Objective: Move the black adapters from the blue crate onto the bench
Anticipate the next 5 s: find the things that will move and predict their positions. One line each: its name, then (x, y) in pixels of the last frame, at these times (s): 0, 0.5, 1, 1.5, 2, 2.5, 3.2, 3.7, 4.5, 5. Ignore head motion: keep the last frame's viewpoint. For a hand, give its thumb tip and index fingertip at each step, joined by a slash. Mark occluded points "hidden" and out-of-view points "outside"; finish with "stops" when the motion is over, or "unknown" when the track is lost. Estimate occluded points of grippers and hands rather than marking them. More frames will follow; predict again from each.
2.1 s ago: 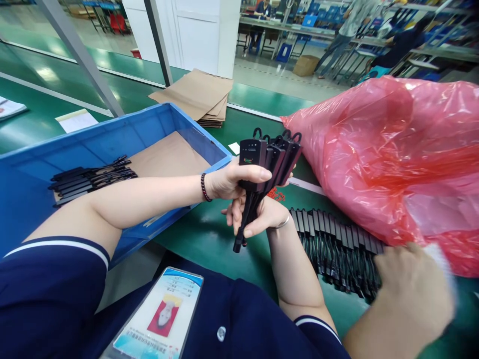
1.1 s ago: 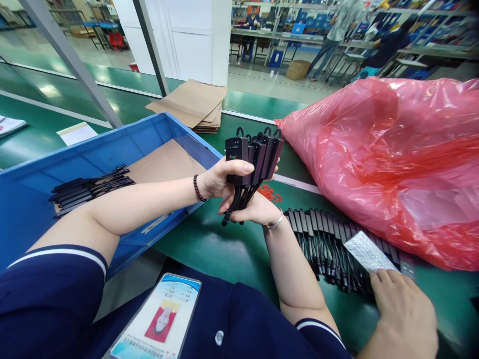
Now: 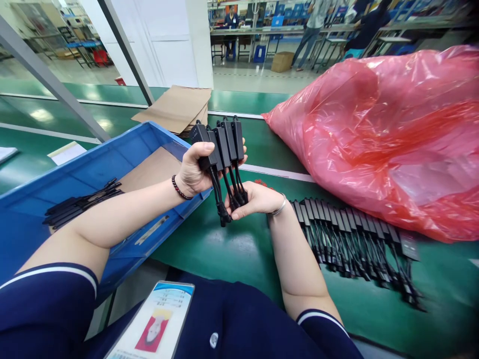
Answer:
bundle of black adapters with cables: (222, 158) (225, 159) (222, 158) (224, 159) (223, 160) (221, 165) (228, 192) (229, 177) (241, 236) (237, 235)
left hand: (218, 148)/(240, 140) (219, 153)/(242, 140) (217, 145)/(235, 141) (217, 147)/(235, 142) (216, 148)/(235, 143) (221, 150)/(233, 149) (247, 193)/(259, 175) (242, 171)/(249, 158) (228, 147)/(234, 147) (237, 156)/(245, 161)
right hand: (237, 222)/(228, 210) (235, 221)/(227, 209) (243, 209)/(238, 204) (239, 213)/(234, 204) (234, 218)/(227, 207) (225, 207)/(246, 145) (228, 202)/(237, 160) (226, 189)/(251, 151) (224, 235)/(228, 214) (217, 235)/(223, 214)

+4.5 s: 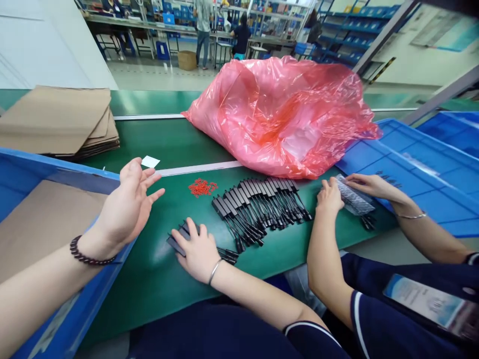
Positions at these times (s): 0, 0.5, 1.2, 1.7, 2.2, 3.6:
bundle of black adapters with cables: (196, 245) (192, 247) (204, 249) (202, 250) (201, 250) (211, 227)
left hand: (133, 161)/(146, 157) (151, 168)/(166, 169) (185, 256)/(195, 231) stops
right hand: (177, 255)/(174, 230) (169, 259)/(167, 234) (171, 258)/(167, 230) (170, 260)/(166, 232) (169, 257)/(167, 230) (198, 224)/(200, 203)

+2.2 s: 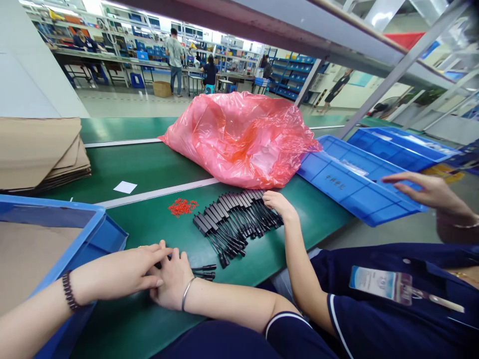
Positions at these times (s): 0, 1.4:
bundle of black adapters with cables: (183, 272) (193, 245)
right hand: (149, 286)/(146, 257) (179, 245)/(180, 223)

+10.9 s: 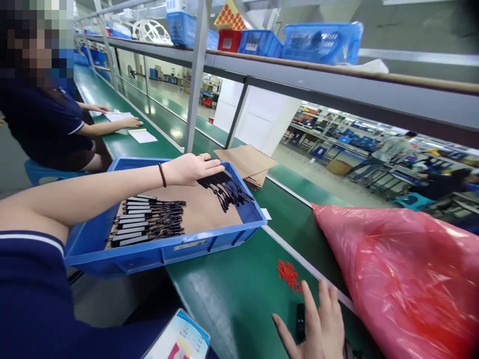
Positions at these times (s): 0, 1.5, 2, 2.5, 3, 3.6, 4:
bundle of black adapters with cables: (221, 184) (300, 260) (298, 270) (295, 279) (304, 239) (301, 239) (302, 235)
left hand: (198, 179)/(224, 169) (313, 254)/(310, 240) unknown
right hand: (280, 308)/(311, 285) (282, 268)/(331, 248) unknown

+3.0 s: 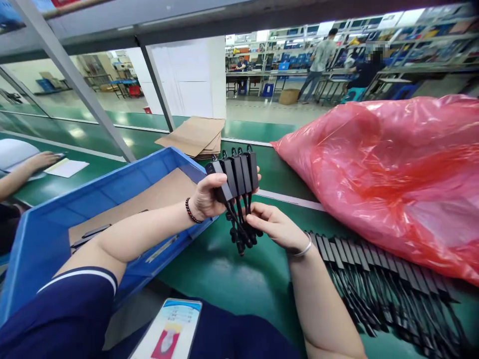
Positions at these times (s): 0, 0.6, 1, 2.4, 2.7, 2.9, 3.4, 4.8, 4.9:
left hand: (227, 176)/(256, 166) (224, 177)/(252, 166) (223, 176)/(251, 164) (240, 182)/(248, 180) (240, 185)/(249, 179) (241, 187)/(247, 184) (240, 187)/(249, 184) (240, 186)/(252, 179) (242, 186)/(252, 180)
right hand: (252, 216)/(244, 219) (258, 230)/(254, 223) (247, 239)/(238, 222) (230, 231)/(232, 218) (235, 234)/(232, 222) (235, 233)/(236, 226) (235, 251)/(228, 229) (241, 224)/(236, 199) (250, 209)/(256, 179)

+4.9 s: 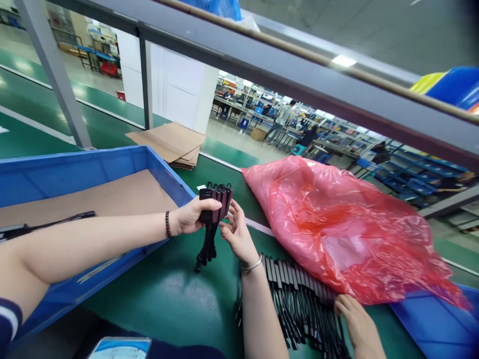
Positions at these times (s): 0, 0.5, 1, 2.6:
bundle of black adapters with cables: (213, 211) (216, 240) (222, 245) (215, 239)
left hand: (221, 206)/(229, 202) (232, 235)/(244, 223) (236, 250)/(250, 235) (218, 201)/(236, 217)
right hand: (223, 228)/(230, 201) (191, 259)/(231, 213) (207, 262)/(231, 222) (210, 235)/(217, 210)

